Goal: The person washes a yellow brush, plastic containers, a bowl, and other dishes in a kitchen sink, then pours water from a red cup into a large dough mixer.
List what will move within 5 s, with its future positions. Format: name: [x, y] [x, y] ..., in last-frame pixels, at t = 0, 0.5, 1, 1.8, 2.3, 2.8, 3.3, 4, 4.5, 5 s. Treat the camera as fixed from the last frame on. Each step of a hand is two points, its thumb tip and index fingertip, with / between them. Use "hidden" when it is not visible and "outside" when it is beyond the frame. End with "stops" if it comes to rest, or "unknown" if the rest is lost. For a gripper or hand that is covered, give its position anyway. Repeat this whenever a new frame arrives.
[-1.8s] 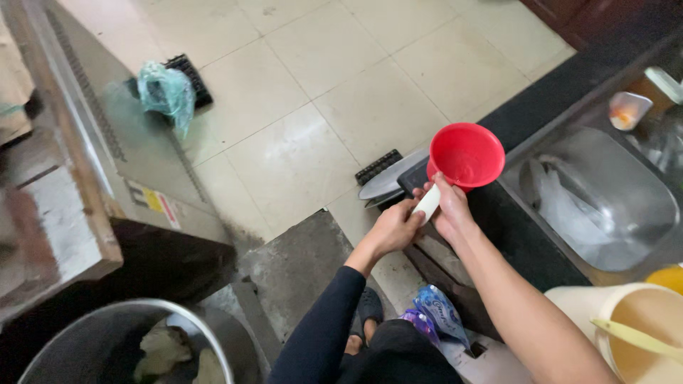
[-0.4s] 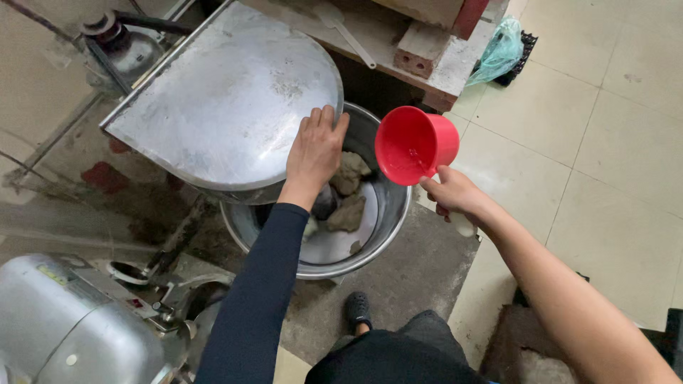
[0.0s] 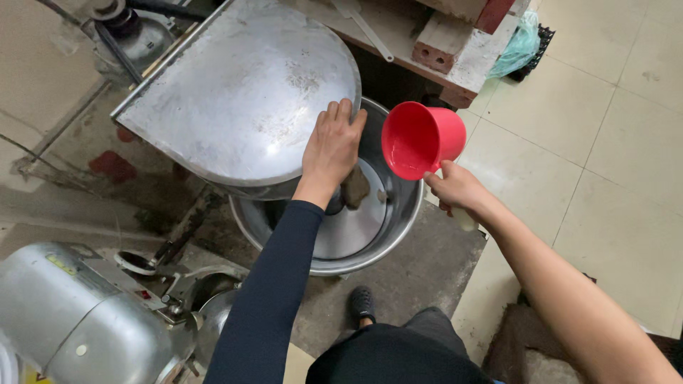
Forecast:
red cup with white handle: [423, 142] [422, 141] [426, 144] [428, 149] [429, 151] [428, 153] [444, 154] outside outside outside
left hand: [348, 137]/[360, 112] [347, 136]/[357, 122] [350, 134]/[359, 128] [355, 133]/[363, 126] [358, 131]/[365, 126] [365, 128]/[367, 128] [374, 134]/[376, 128] [672, 378]/outside outside outside
right hand: [425, 175]/[438, 183] [424, 173]/[437, 182] [427, 176]/[440, 183] [429, 182]/[437, 183] [430, 183]/[438, 186] [428, 187]/[431, 182] [440, 187]/[443, 194] outside outside outside

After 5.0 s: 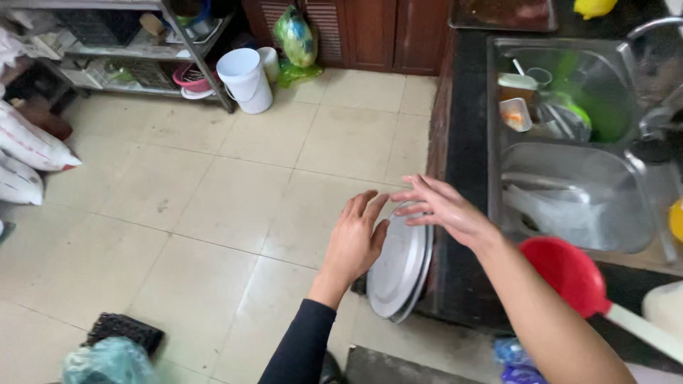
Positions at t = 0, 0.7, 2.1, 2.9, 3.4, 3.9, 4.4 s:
small white rectangular container: [515, 114] [515, 114] [506, 139] outside outside outside outside
left hand: [382, 227]/[383, 198] [351, 69]/[360, 56] [489, 10]/[497, 14] outside outside outside outside
right hand: [419, 179]/[402, 185] [394, 55]/[390, 61] [517, 137]/[526, 148] outside outside outside outside

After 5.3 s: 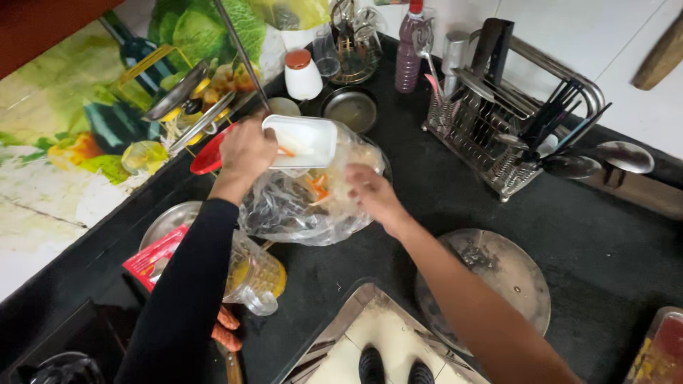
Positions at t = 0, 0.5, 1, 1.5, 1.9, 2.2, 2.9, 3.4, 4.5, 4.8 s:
small white rectangular container: [300, 142] [346, 156] [337, 154] [347, 150] [350, 143] [349, 145] [469, 192] outside outside outside
left hand: [268, 129]/[264, 123] [343, 183]/[356, 162] [344, 177]/[344, 164] [346, 169]/[346, 143] [350, 171]/[345, 151] [345, 172]/[345, 160] [404, 167]/[402, 153] outside outside outside
right hand: [350, 176]/[345, 167] [374, 135]/[365, 128] [366, 159]/[347, 135] [380, 147]/[367, 121] [375, 146]/[363, 121] [381, 150]/[363, 120] [501, 200]/[499, 184] outside outside outside

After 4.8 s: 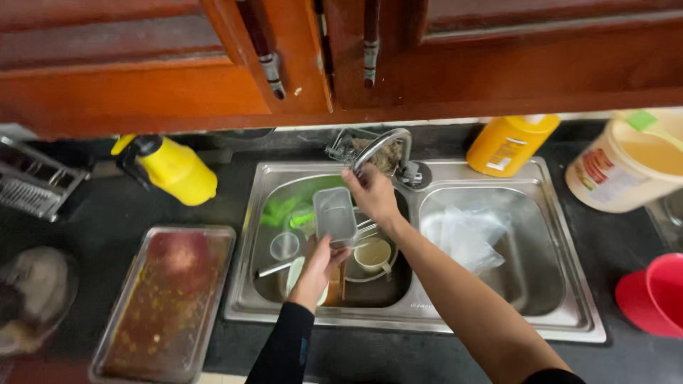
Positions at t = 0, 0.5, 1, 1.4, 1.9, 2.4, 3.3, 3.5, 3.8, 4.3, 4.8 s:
small white rectangular container: [335, 215] [349, 204] [355, 197] [349, 218] [339, 217] [349, 208] [423, 273] [429, 295] [407, 278] stops
brown scrubbing cloth: [379, 153] [379, 153] [379, 153] [379, 153] [379, 153] [379, 153] [379, 153] [379, 153] [379, 153] [342, 155] [306, 157]
left hand: [329, 234]/[330, 232] [346, 224]/[343, 219] [356, 215]/[347, 213] [349, 235]/[332, 231] [362, 224]/[356, 215] [356, 229]/[364, 222] [399, 303]/[409, 302] [391, 314]/[407, 310] [349, 202]/[352, 189] [386, 147]/[387, 145] [287, 135]/[306, 136]
right hand: [344, 173]/[355, 178] [417, 173]/[418, 178] [414, 177]/[412, 172] [357, 227]/[354, 221] [359, 204]/[361, 222] [413, 172]/[410, 175] [462, 257]/[451, 263] [469, 276]/[474, 277] [428, 239]/[433, 230] [362, 192]/[366, 184] [325, 180]/[335, 158]

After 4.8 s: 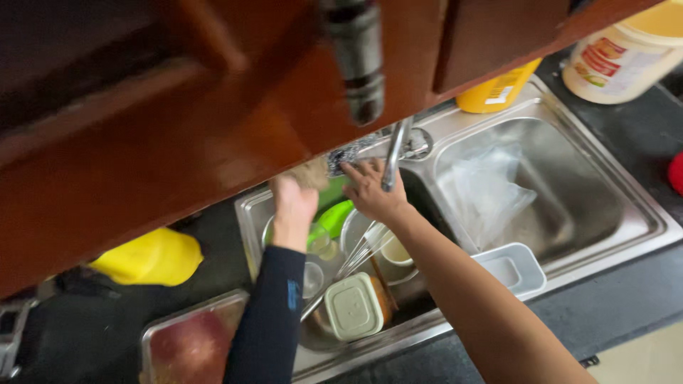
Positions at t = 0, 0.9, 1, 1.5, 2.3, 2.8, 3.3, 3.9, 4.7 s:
brown scrubbing cloth: [308, 173] [394, 209] [395, 208] [395, 209] [374, 202] [386, 206] [368, 224] [392, 222] [347, 251]
left hand: [278, 158]/[297, 148] [374, 194]/[381, 191] [397, 200]/[386, 190] [375, 189]/[383, 199] [386, 214]/[361, 206] [364, 184]/[379, 195] [351, 215]/[359, 203] [396, 204]/[385, 192] [354, 261]/[348, 258]
right hand: [346, 190]/[346, 161] [419, 135]/[415, 140] [417, 139]/[413, 139] [420, 144]/[422, 138] [373, 178]/[368, 202] [414, 204]/[399, 202] [356, 196]/[354, 212] [412, 146]/[413, 150] [348, 247]/[341, 236]

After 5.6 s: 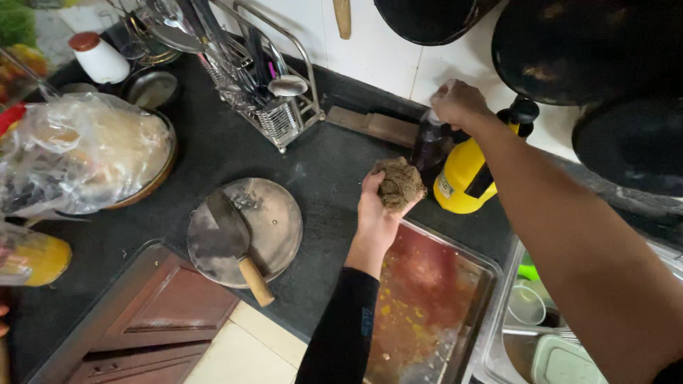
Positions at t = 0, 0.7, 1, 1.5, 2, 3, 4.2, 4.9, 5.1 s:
brown scrubbing cloth: [398, 183] [393, 154] [394, 154] [395, 155] [463, 219] outside hidden hidden outside
left hand: [377, 172]/[389, 160] [372, 151]/[371, 135] [368, 150]/[375, 135] [372, 150]/[384, 134] [459, 204]/[461, 187] outside outside outside outside
right hand: [432, 98]/[442, 99] [396, 110]/[399, 117] [393, 112]/[397, 114] [398, 113]/[406, 116] [482, 146]/[461, 160] outside outside outside outside

